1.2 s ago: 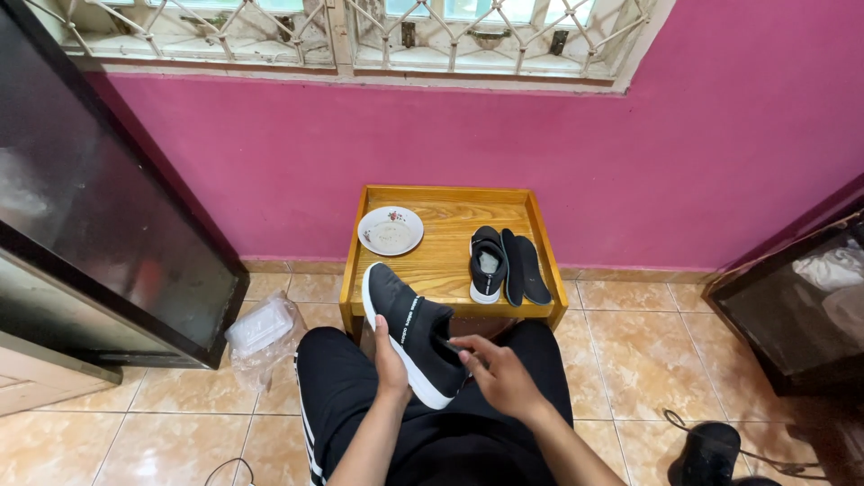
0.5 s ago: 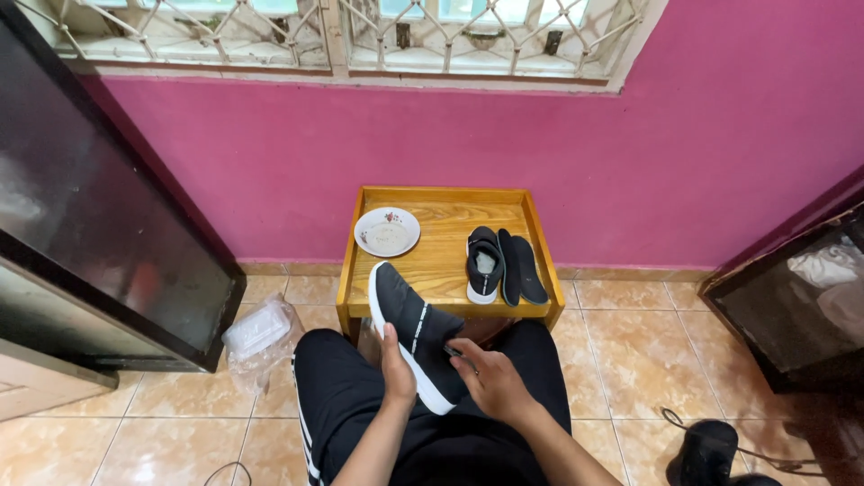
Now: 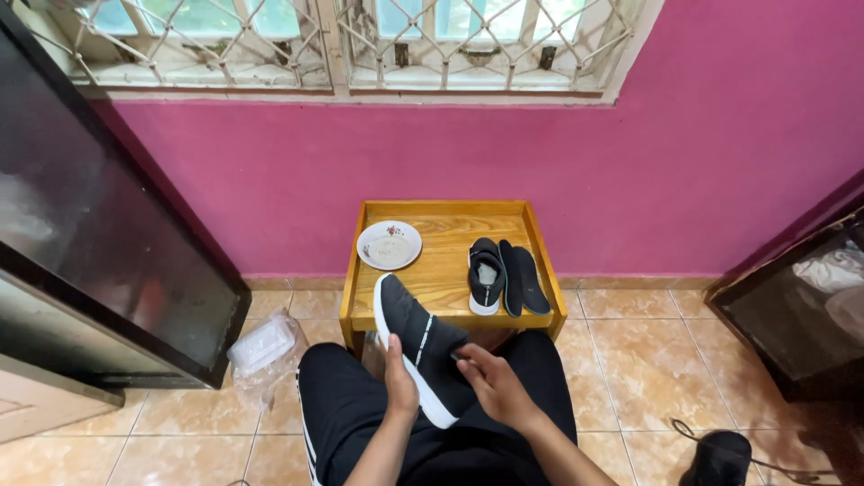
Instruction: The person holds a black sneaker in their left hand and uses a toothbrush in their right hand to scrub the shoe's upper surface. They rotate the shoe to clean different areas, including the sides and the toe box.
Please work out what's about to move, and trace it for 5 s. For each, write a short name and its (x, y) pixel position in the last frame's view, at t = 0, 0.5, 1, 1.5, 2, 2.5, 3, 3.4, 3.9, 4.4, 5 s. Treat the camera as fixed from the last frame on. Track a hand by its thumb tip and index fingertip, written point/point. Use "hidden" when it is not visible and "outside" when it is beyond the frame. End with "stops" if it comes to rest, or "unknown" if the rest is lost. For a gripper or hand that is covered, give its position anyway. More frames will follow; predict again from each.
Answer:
black sneaker with white sole: (423, 350) (391, 338) (386, 335) (388, 337) (419, 358) (422, 358) (396, 340) (385, 337) (393, 338) (387, 340) (424, 366)
green translucent toothbrush: (458, 358) (437, 362) (441, 361) (448, 352) (469, 346) (476, 355) (476, 353) (476, 357) (480, 354) (479, 340) (471, 318)
left hand: (389, 339)/(389, 320) (353, 333)/(374, 315) (347, 333)/(361, 312) (345, 328)/(368, 309) (388, 325)/(418, 325) (395, 325)/(426, 326) (359, 327)/(376, 313) (344, 327)/(370, 312) (354, 328)/(370, 312) (350, 326)/(369, 312) (399, 328)/(436, 323)
right hand: (458, 362)/(450, 358) (454, 373)/(440, 358) (459, 371)/(448, 357) (472, 358)/(460, 351) (504, 328)/(492, 329) (505, 326)/(496, 335) (502, 328)/(496, 341) (505, 332)/(494, 346) (514, 326)/(502, 342) (539, 310)/(526, 326) (506, 332)/(488, 319)

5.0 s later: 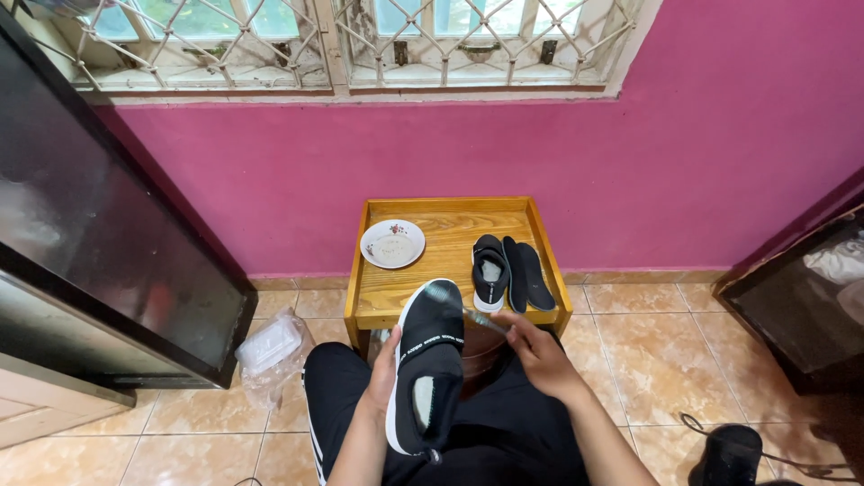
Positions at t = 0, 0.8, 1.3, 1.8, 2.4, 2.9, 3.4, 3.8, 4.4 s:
black sneaker with white sole: (427, 364) (425, 368) (423, 370) (426, 372) (406, 369) (395, 366) (398, 365) (401, 363) (393, 359)
green translucent toothbrush: (474, 316) (457, 333) (451, 346) (456, 342) (476, 315) (481, 307) (457, 345) (462, 330) (458, 374)
left hand: (401, 326)/(439, 322) (405, 328)/(443, 331) (404, 329)/(445, 333) (410, 331)/(436, 329) (398, 335)/(431, 343) (401, 358)/(431, 364) (403, 346)/(433, 351) (404, 345)/(456, 350) (398, 338)/(426, 331)
right hand: (509, 330)/(491, 317) (498, 348)/(475, 334) (494, 361)/(473, 348) (493, 355)/(475, 344) (504, 333)/(492, 319) (512, 328)/(500, 314) (497, 352)/(482, 343) (497, 340)/(483, 330) (490, 372)/(475, 366)

